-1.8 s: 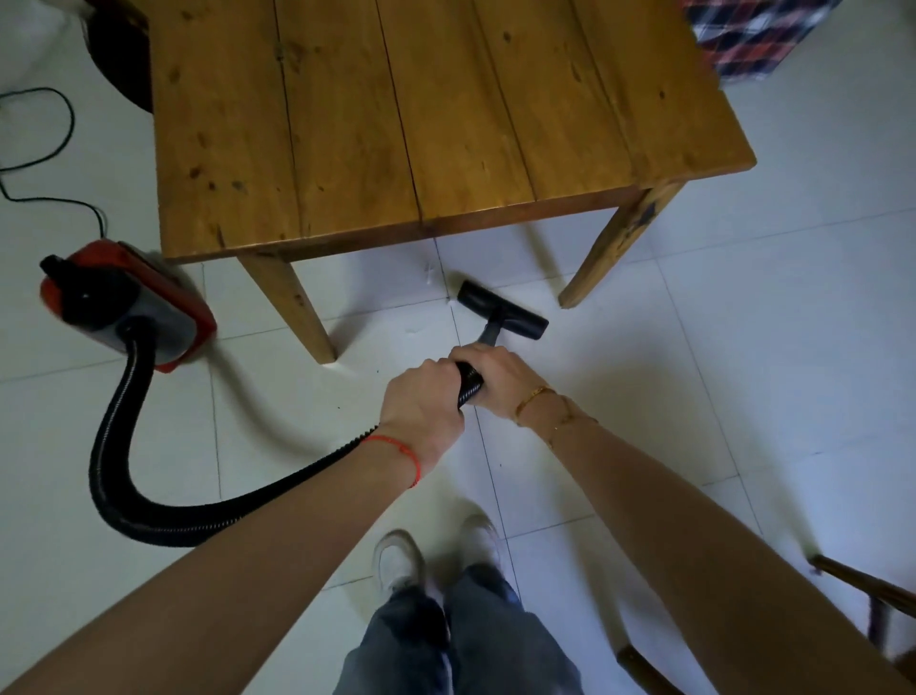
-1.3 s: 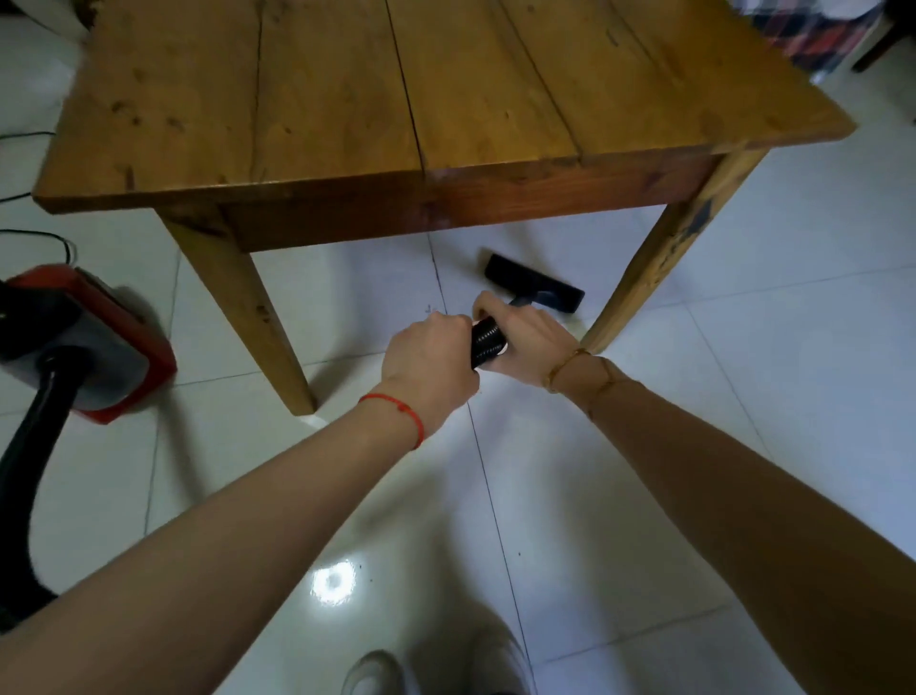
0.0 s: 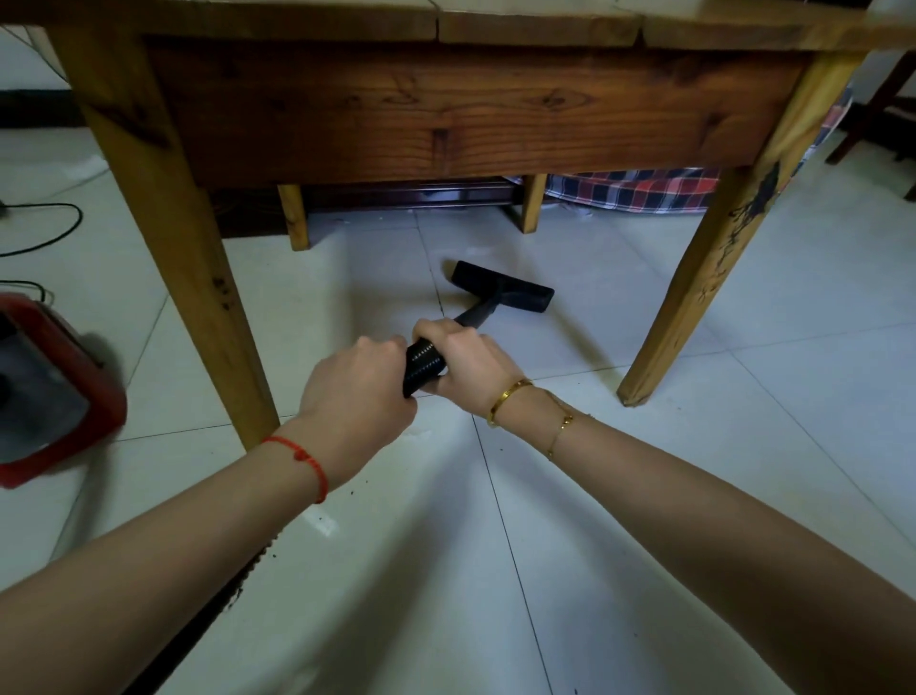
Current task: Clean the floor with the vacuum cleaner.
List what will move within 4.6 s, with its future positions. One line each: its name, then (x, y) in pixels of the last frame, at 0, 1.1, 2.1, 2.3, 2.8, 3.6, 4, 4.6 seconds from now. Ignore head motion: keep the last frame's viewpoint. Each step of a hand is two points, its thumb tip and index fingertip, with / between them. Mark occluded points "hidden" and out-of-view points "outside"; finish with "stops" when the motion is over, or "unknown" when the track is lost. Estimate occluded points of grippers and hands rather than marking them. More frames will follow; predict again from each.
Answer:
black vacuum wand with hose and floor nozzle: (472, 318) (447, 273) (362, 281) (381, 265) (374, 248) (351, 270) (318, 304) (286, 304)
left hand: (398, 379)/(399, 361) (407, 330)/(406, 312) (339, 349)/(338, 334) (366, 323)/(362, 308) (360, 302)/(351, 286) (340, 336)/(334, 321) (301, 385)/(294, 368) (296, 379)/(284, 360)
right hand: (420, 379)/(425, 349) (424, 332)/(415, 305) (361, 348)/(349, 323) (376, 319)/(373, 299) (369, 302)/(360, 281) (354, 330)/(344, 305) (325, 377)/(301, 351) (312, 371)/(291, 350)

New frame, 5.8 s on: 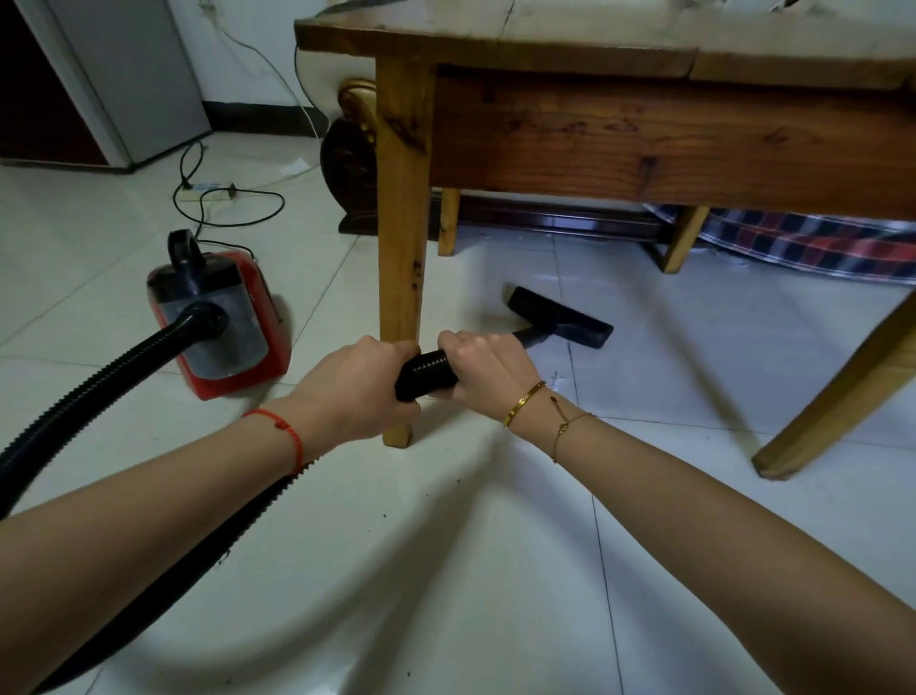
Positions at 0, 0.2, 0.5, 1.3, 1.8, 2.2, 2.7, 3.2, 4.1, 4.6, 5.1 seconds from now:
black vacuum wand with hose and floor nozzle: (527, 338) (580, 343) (669, 355) (691, 373) (611, 375) (630, 376) (709, 366) (668, 344) (559, 298) (564, 288) (617, 222)
left hand: (414, 397)/(419, 376) (459, 381)/(461, 363) (542, 373)/(549, 351) (560, 385)/(568, 369) (467, 382)/(472, 364) (485, 366)/(494, 348) (594, 380)/(599, 360) (585, 381)/(583, 362) (510, 354)/(507, 336) (506, 361)/(497, 343) (537, 273)/(517, 260)
right hand: (422, 380)/(446, 348) (471, 369)/(495, 342) (557, 362)/(581, 340) (593, 391)/(598, 363) (498, 380)/(511, 354) (518, 372)/(533, 348) (611, 383)/(629, 356) (597, 380)/(606, 359) (521, 350)/(527, 336) (525, 374)/(523, 342) (560, 328)/(561, 307)

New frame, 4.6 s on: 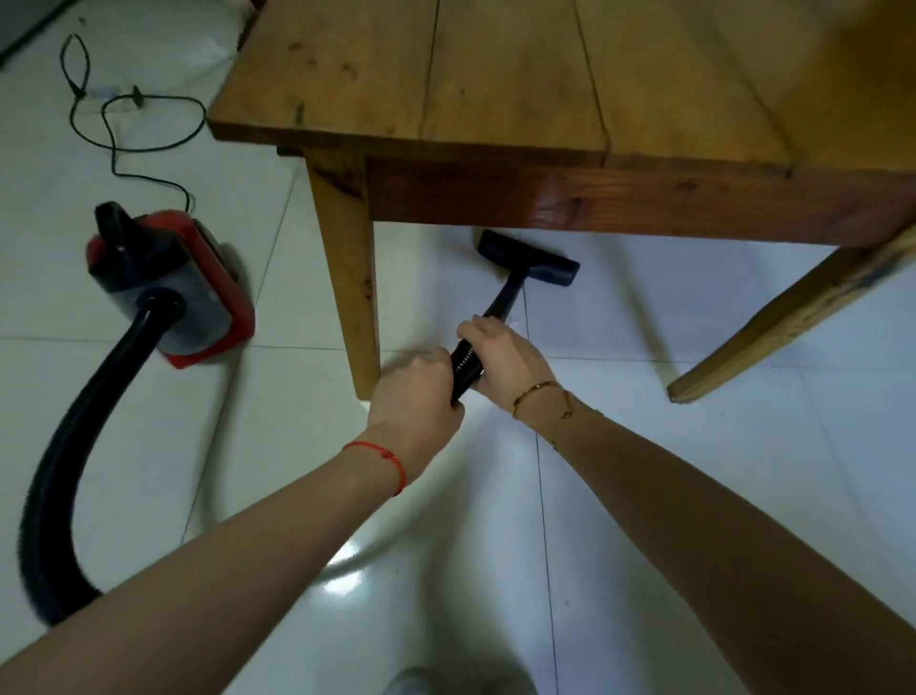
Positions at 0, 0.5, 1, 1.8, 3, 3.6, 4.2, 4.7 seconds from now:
black vacuum wand with hose and floor nozzle: (501, 304) (529, 310) (551, 316) (452, 386) (713, 348) (633, 366) (290, 453) (554, 420)
left hand: (449, 387)/(441, 368) (453, 405)/(440, 380) (474, 422)/(476, 391) (257, 496)/(286, 446) (586, 379)/(591, 345) (465, 368)/(475, 336) outside/(60, 391) (349, 383)/(388, 359)
right hand: (469, 373)/(468, 344) (483, 398)/(485, 372) (511, 434)/(519, 393) (347, 500)/(361, 455) (609, 418)/(602, 378) (496, 402)/(504, 378) (105, 479)/(162, 437) (400, 447)/(432, 417)

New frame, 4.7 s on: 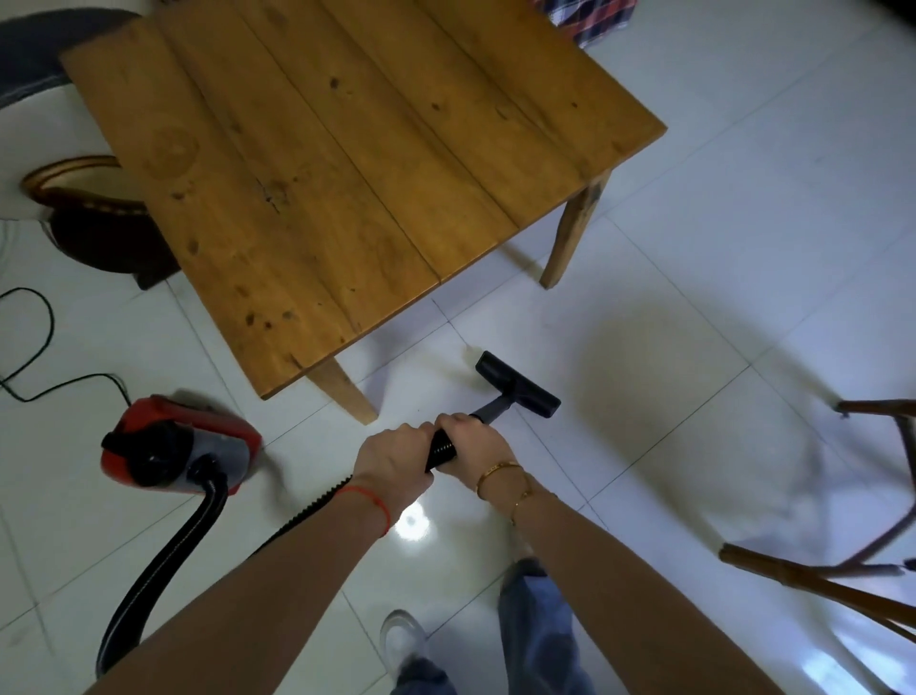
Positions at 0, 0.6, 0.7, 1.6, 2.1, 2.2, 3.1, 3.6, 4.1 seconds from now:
black vacuum wand with hose and floor nozzle: (490, 411) (590, 288) (590, 287) (429, 436) (314, 517) (307, 518) (520, 334) (578, 289) (523, 350)
left hand: (419, 457)/(422, 437) (545, 319)/(539, 304) (543, 319)/(536, 303) (350, 488)/(353, 468) (204, 580)/(214, 552) (198, 583)/(208, 553) (463, 363)/(462, 346) (528, 317)/(528, 306) (462, 378)/(463, 367)
right hand: (443, 457)/(445, 436) (544, 333)/(543, 317) (544, 332)/(541, 316) (384, 487)/(382, 462) (255, 569)/(259, 540) (248, 571)/(253, 543) (467, 373)/(469, 356) (528, 333)/(525, 315) (469, 390)/(469, 374)

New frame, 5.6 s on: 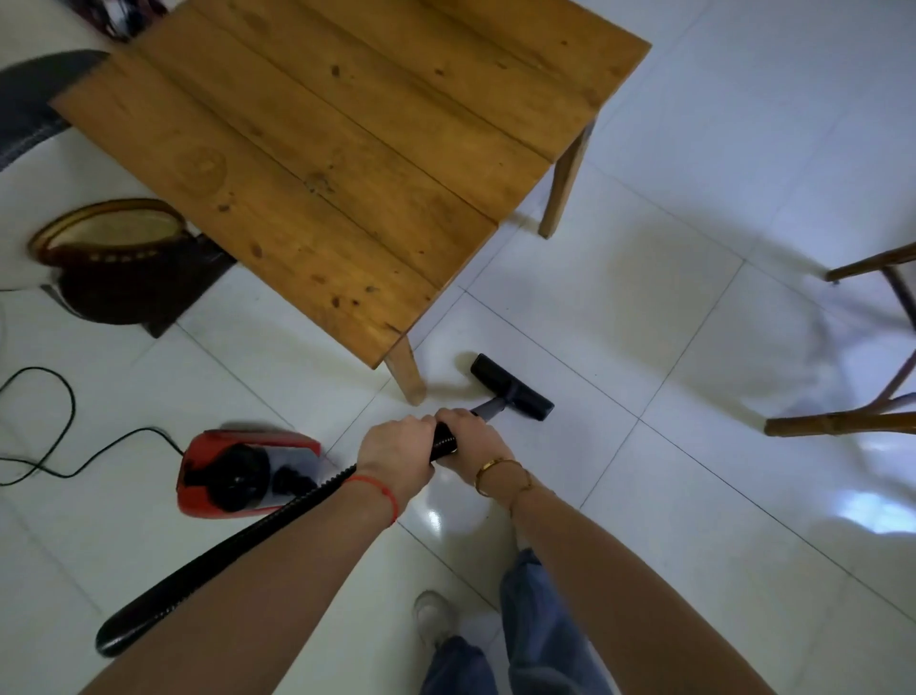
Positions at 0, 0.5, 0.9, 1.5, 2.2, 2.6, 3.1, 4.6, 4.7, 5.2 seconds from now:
black vacuum wand with hose and floor nozzle: (487, 410) (596, 283) (623, 252) (535, 367) (307, 560) (221, 525) (155, 403) (70, 339) (71, 353) (82, 420)
left hand: (425, 450)/(425, 424) (553, 313)/(548, 297) (585, 282)/(581, 270) (490, 402)/(485, 381) (236, 628)/(242, 588) (166, 611)/(177, 572) (135, 479)/(121, 466) (78, 397)/(75, 394) (73, 416)/(74, 411) (49, 496)/(51, 473)
right hand: (436, 452)/(437, 431) (553, 326)/(550, 309) (583, 296)/(576, 282) (495, 410)/(491, 394) (258, 612)/(262, 590) (194, 582)/(196, 565) (157, 470)/(148, 458) (101, 391)/(95, 389) (97, 410)/(87, 406) (63, 486)/(62, 475)

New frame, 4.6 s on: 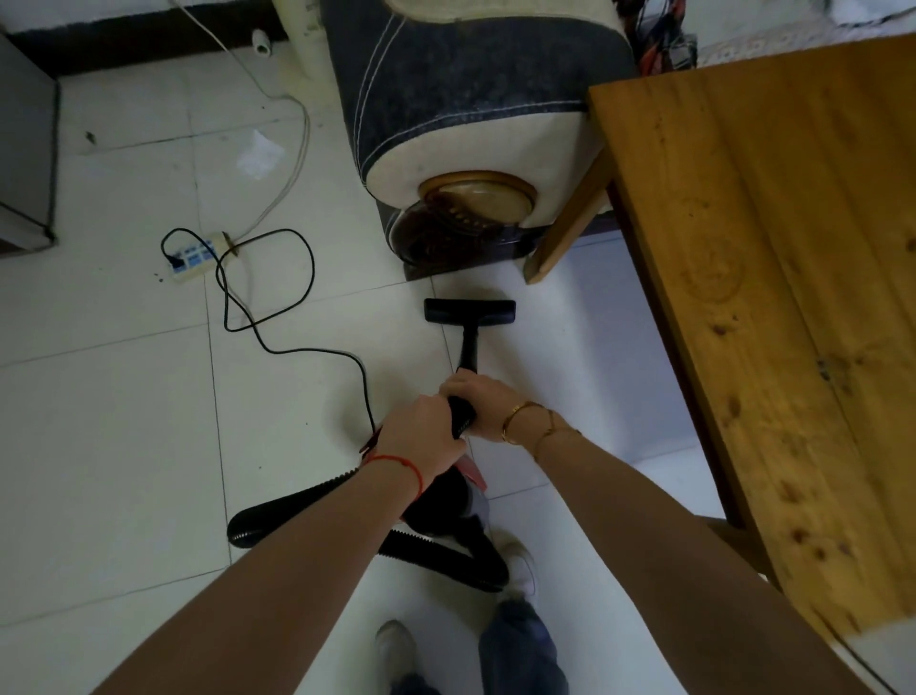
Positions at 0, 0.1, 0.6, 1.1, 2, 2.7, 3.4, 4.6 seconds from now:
black vacuum wand with hose and floor nozzle: (468, 354) (466, 375) (455, 469) (512, 404) (576, 357) (505, 497) (603, 495) (582, 555)
left hand: (455, 432)/(447, 420) (447, 454)/(442, 441) (401, 542)/(403, 505) (456, 452)/(457, 424) (522, 393)/(524, 372) (421, 510)/(447, 486) (539, 512)/(546, 478) (498, 570)/(518, 540)
right hand: (457, 420)/(447, 409) (449, 443)/(437, 427) (399, 520)/(396, 499) (453, 447)/(456, 434) (514, 398)/(518, 385) (429, 501)/(441, 486) (518, 499)/(540, 483) (504, 561)/(513, 543)

